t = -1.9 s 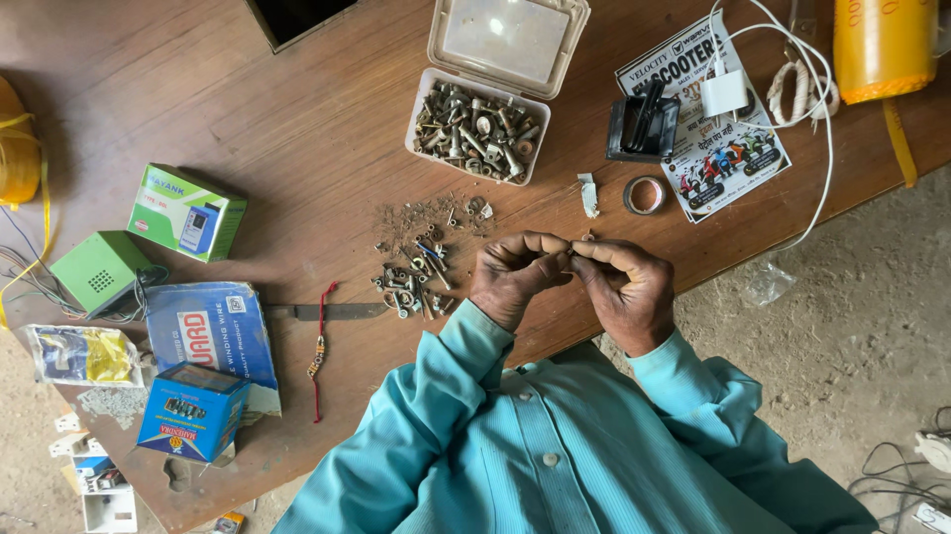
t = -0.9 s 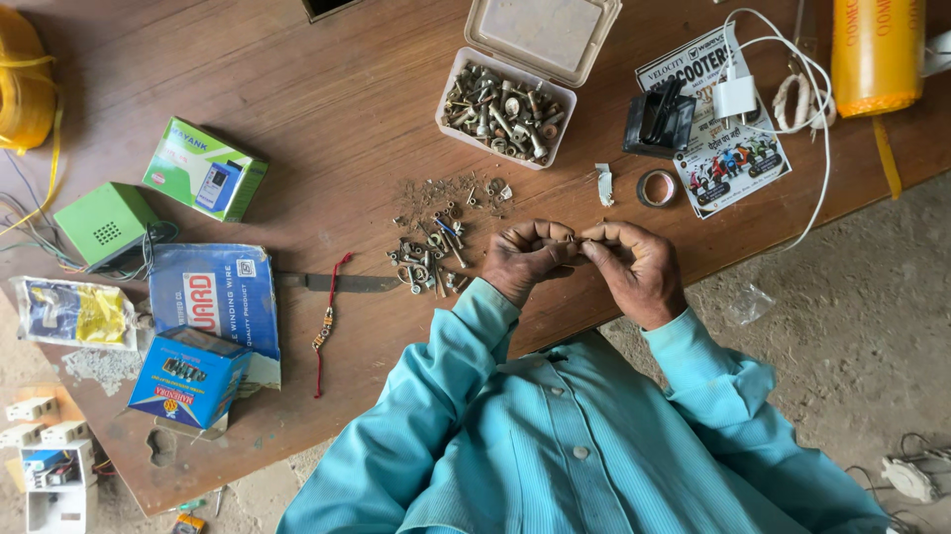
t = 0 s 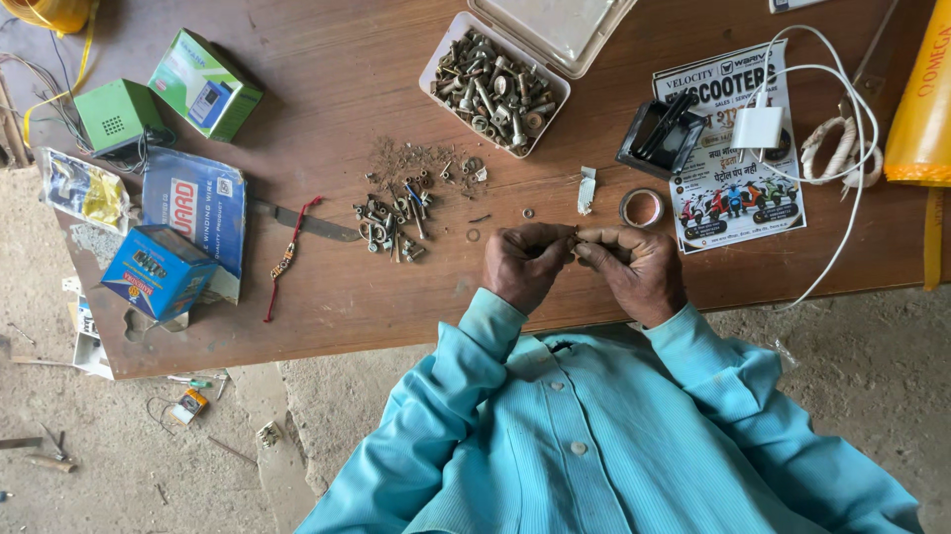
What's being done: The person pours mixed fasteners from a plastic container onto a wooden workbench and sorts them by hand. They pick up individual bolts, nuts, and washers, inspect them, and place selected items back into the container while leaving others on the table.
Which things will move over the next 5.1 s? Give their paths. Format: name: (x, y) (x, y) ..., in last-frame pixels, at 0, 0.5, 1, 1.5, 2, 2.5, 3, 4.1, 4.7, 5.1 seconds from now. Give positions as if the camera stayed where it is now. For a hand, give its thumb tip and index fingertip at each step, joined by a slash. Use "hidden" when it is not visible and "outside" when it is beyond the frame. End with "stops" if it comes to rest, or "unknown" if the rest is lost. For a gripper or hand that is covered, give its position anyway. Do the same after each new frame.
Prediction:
small metal screw: (572, 245) (579, 249) (587, 260) hidden hidden hidden (597, 265) (578, 244) (582, 235) (565, 241)
left hand: (567, 242)/(573, 234) (570, 245)/(576, 234) (575, 264)/(589, 248) (588, 294)/(607, 280) (587, 289)/(600, 281) (589, 286)/(603, 278) (573, 277)/(583, 269) (495, 95)/(503, 97) (332, 245)/(330, 227) (304, 254)/(302, 234)
right hand: (583, 247)/(581, 235) (588, 253)/(587, 244) (596, 269)/(593, 262) (608, 295)/(608, 287) (603, 295)/(604, 288) (606, 290)/(605, 283) (605, 271)/(608, 267) (581, 248)/(586, 242) (589, 241)/(596, 224) (582, 265)/(608, 245)

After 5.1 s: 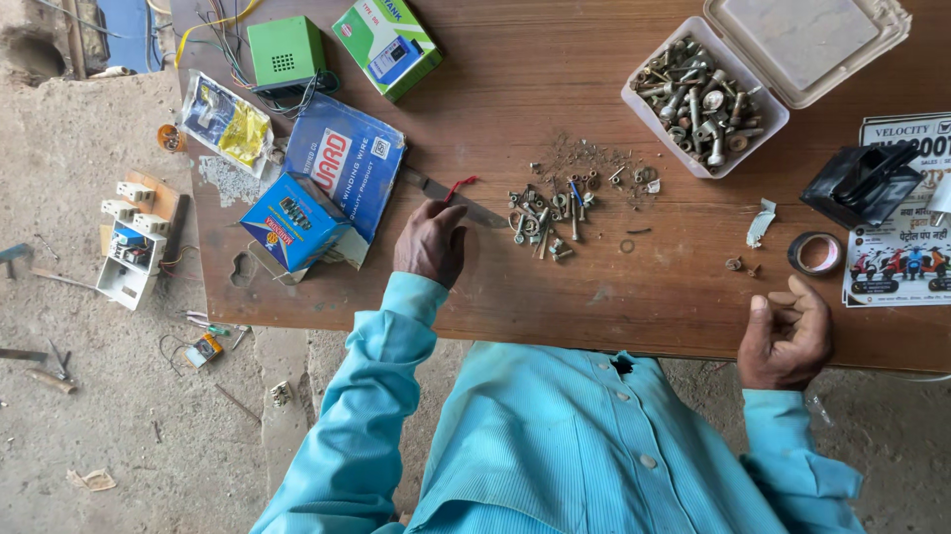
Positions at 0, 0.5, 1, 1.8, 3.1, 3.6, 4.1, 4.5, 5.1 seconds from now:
handful of mixed bolts and nuts: (535, 223) (535, 223) (530, 231) (608, 265) (589, 326) (594, 323) (599, 323) (595, 318) (596, 375)
short wooden stick: hidden hidden hidden hidden hidden hidden hidden (602, 322) (607, 385)
left hand: (464, 230)/(467, 209) (468, 241)/(468, 215) (521, 250)/(529, 216) (596, 287)/(622, 260) (633, 328)/(645, 312) (632, 330)/(660, 331) (624, 334)/(645, 334) (606, 324)/(623, 312) (582, 283)/(595, 270)
right hand: (757, 298)/(788, 283) (664, 351)/(664, 345) (603, 364)/(587, 358) (641, 308)/(634, 288) (622, 315)/(613, 294) (625, 317)/(622, 301) (634, 315)/(626, 301) (632, 319)/(623, 316) (641, 362)/(631, 343)

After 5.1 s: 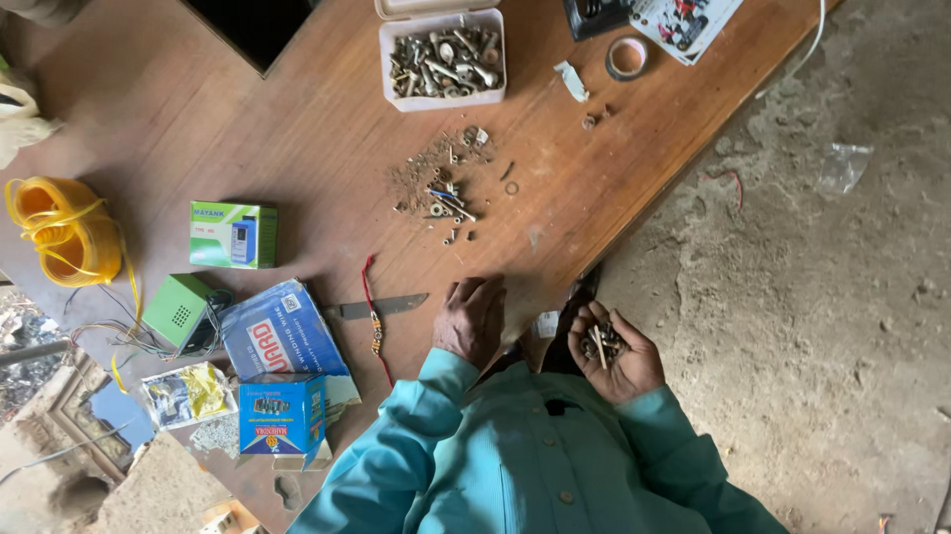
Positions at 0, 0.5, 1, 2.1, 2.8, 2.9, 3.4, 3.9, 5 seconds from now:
handful of mixed bolts and nuts: (602, 343) (524, 92) (450, 84) hidden hidden hidden hidden hidden hidden
small bunch of fasteners with blue pin: (447, 203) (447, 203) (447, 203) (447, 203) (447, 203) (447, 203) (447, 203) (447, 203) (492, 218)
short wooden stick: (600, 347) (524, 100) hidden (488, 143) (474, 158) stops
left hand: (502, 298)/(503, 280) (494, 301)/(486, 285) (503, 307)/(491, 287) (503, 306)/(487, 285) (499, 305)/(485, 287) (499, 307)/(484, 288) (499, 301)/(486, 281) (443, 258)/(434, 224) (486, 243)/(483, 202)
right hand: (615, 305)/(592, 300) (534, 47)/(515, 59) (441, 38)/(424, 62) (461, 110)/(442, 108) (482, 125)/(461, 115) (482, 126)/(462, 118) (482, 126)/(457, 106) (599, 266)/(590, 274) (581, 287)/(564, 294)

